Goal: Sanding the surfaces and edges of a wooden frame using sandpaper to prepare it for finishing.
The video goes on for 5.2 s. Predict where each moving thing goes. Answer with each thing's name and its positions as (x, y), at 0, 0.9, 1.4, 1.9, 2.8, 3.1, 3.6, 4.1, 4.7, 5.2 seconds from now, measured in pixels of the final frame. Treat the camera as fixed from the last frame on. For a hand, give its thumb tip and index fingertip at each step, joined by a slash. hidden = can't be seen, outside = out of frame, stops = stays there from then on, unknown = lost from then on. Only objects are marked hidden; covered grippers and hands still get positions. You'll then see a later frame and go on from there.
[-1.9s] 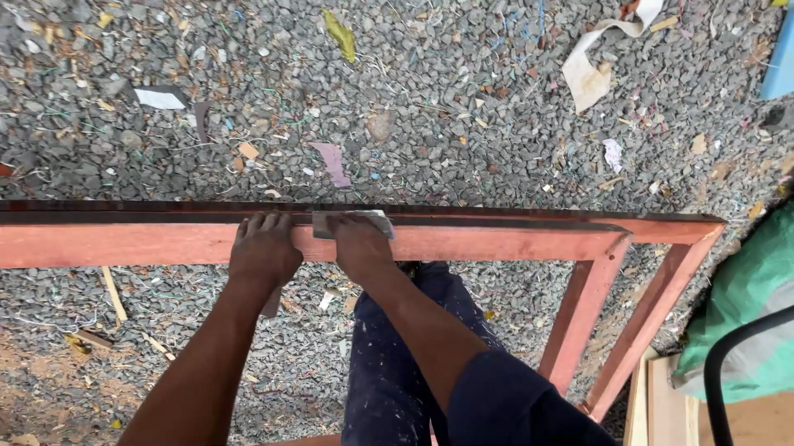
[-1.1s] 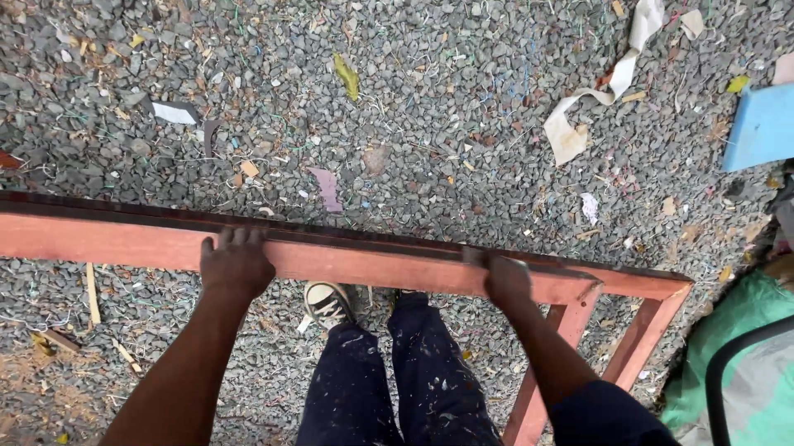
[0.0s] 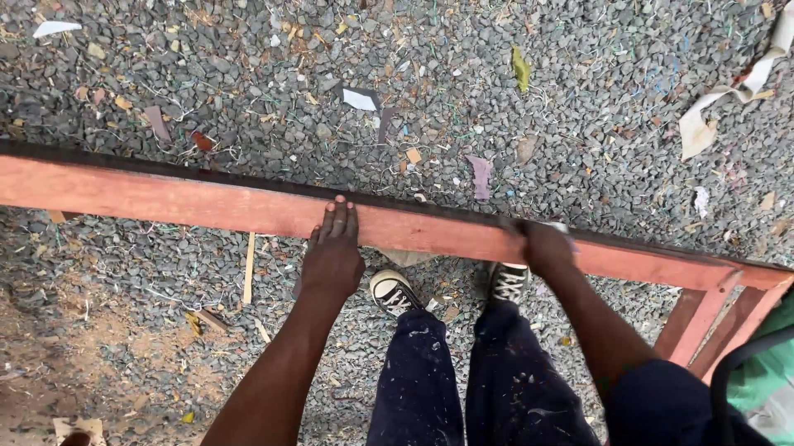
dark gray sandpaper with purple edge: (531, 228) (551, 225) (547, 222) (595, 227) (599, 225) (615, 223) (590, 223) (523, 224) (446, 207) (325, 186)
brown folded sandpaper: (299, 285) (458, 263) (478, 248) (503, 244) (507, 224) (497, 246) (434, 229) (344, 210) (122, 185) (62, 187)
left hand: (350, 257)/(351, 208) (463, 257)/(449, 232) (472, 220)/(474, 223) (493, 214)/(476, 220) (505, 208)/(503, 211) (506, 231)/(491, 229) (454, 219)/(436, 219) (352, 210)/(344, 197) (117, 167)/(118, 163) (64, 193)/(90, 161)
right hand: (528, 244)/(516, 225) (575, 243)/(554, 226) (563, 239)/(545, 222) (598, 243)/(591, 223) (601, 244)/(604, 235) (622, 232)/(621, 229) (589, 218)/(595, 212) (523, 242)/(514, 235) (435, 228)/(430, 217) (340, 191)/(348, 179)

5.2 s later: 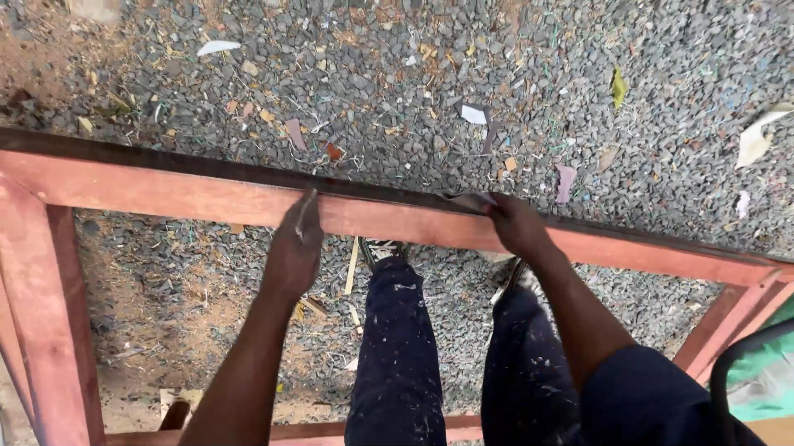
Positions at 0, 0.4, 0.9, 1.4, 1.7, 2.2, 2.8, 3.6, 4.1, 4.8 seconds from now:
dark gray sandpaper with purple edge: (469, 202) (472, 208) (520, 218) (465, 209) (222, 170) (36, 149) (86, 155) (123, 160) outside (38, 132)
brown folded sandpaper: (305, 216) (395, 235) (362, 199) (160, 168) (66, 146) outside (21, 191) outside outside outside
left hand: (317, 223)/(315, 190) (411, 258)/(385, 200) (365, 209)/(353, 196) (161, 169)/(160, 166) (62, 153)/(61, 142) outside (4, 190)/(12, 161) outside outside/(2, 158) outside
right hand: (488, 209)/(487, 196) (475, 212)/(478, 195) (524, 236)/(511, 220) (472, 231)/(461, 214) (252, 202)/(253, 187) (45, 169)/(37, 147) (70, 157)/(120, 153) (105, 165)/(152, 164) outside (15, 132)/(41, 142)

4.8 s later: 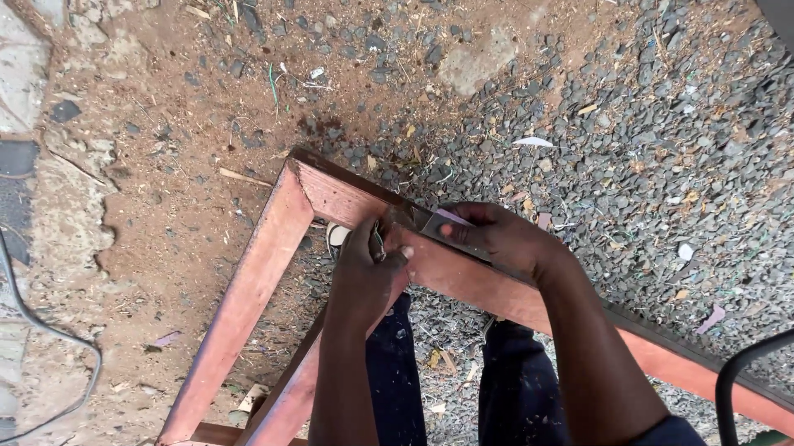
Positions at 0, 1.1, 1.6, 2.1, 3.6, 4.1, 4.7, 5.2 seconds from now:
dark gray sandpaper with purple edge: (452, 230) (427, 214) (422, 211) (416, 207) (420, 222) (492, 249) (530, 265) (536, 263)
brown folded sandpaper: (377, 242) (382, 239) (382, 240) (385, 240) (307, 231) (310, 225) (402, 241) (442, 320)
left hand: (407, 247)/(376, 212) (408, 236)/(380, 211) (410, 236)/(381, 213) (410, 234)/(380, 212) (308, 227)/(305, 216) (315, 227)/(310, 203) (402, 232)/(399, 199) (450, 286)/(459, 281)
right hand: (439, 229)/(436, 232) (429, 226)/(425, 230) (424, 225)/(424, 227) (418, 217)/(415, 218) (386, 188)/(404, 218) (480, 228)/(485, 250) (537, 264)/(535, 277) (543, 268)/(542, 270)

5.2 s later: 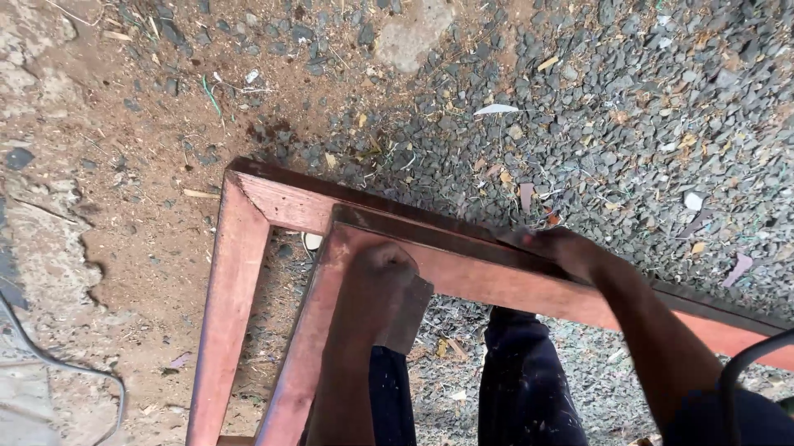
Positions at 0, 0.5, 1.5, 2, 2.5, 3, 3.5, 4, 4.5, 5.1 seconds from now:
dark gray sandpaper with purple edge: (515, 237) (236, 165) (556, 251) (438, 216) (578, 240) (564, 243) (502, 237) (317, 183) (296, 175) (504, 236)
brown folded sandpaper: (404, 312) (360, 321) (422, 320) (449, 297) (516, 288) (512, 282) stops
left hand: (410, 275)/(423, 268) (379, 270)/(375, 291) (430, 235)/(435, 271) (438, 210)/(448, 245) (517, 291)/(520, 284) (511, 227)/(434, 234) (352, 170)/(301, 183) (235, 185)/(252, 171) (264, 195)/(275, 178) (492, 247)/(474, 227)
right hand: (520, 241)/(524, 243) (245, 169)/(256, 180) (575, 262)/(566, 263) (450, 214)/(446, 229) (591, 240)/(576, 254) (576, 249)/(558, 258) (521, 233)/(513, 243) (327, 199)/(329, 202) (307, 185)/(308, 188) (520, 239)/(515, 239)

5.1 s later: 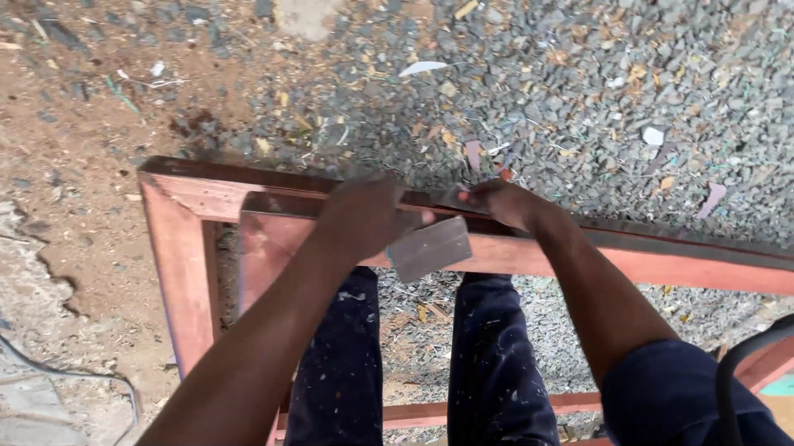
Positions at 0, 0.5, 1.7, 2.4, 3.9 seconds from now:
dark gray sandpaper with purple edge: (450, 197) (450, 200) (441, 198) (492, 213) (605, 228)
brown folded sandpaper: (429, 249) (466, 253) (512, 147) (504, 167) (457, 140)
left hand: (417, 212)/(404, 193) (485, 235)/(468, 221) (505, 154)/(473, 152) (473, 121)/(464, 129) (438, 103)/(424, 107)
right hand: (464, 198)/(464, 198) (457, 209)/(451, 207) (453, 205)/(444, 215) (509, 222)/(504, 223) (605, 228)/(607, 234)

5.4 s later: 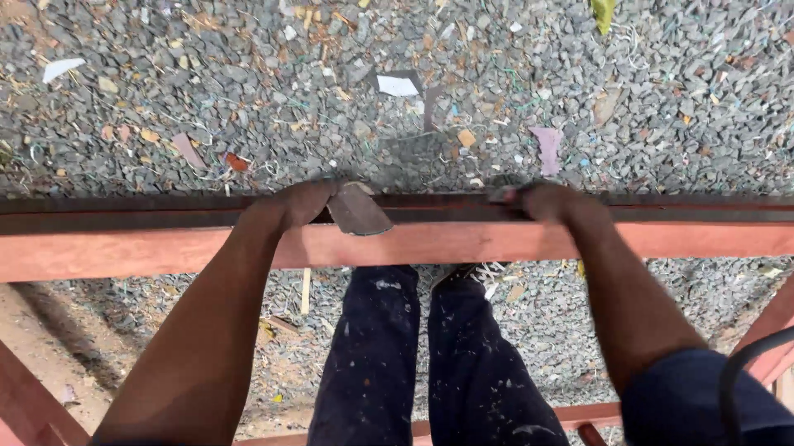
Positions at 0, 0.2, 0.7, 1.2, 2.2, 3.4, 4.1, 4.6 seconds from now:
dark gray sandpaper with purple edge: (502, 195) (297, 196) (343, 188) (470, 193) (428, 197) (582, 190) (644, 190) (629, 192)
brown folded sandpaper: (359, 209) (276, 208) (179, 151) (166, 161) (406, 223) (459, 220) (433, 220) (512, 228)
left hand: (351, 186)/(338, 201) (255, 183)/(246, 208) (136, 150)/(160, 150) (124, 141)/(141, 152) (442, 211)/(421, 209) (513, 201)/(477, 197) (476, 202)/(449, 203) (555, 221)/(520, 217)
right hand: (493, 197)/(502, 206) (293, 202)/(302, 205) (324, 190)/(343, 193) (473, 189)/(487, 196) (437, 217)/(431, 214) (604, 200)/(596, 198) (659, 198)/(660, 205) (643, 199)/(629, 199)

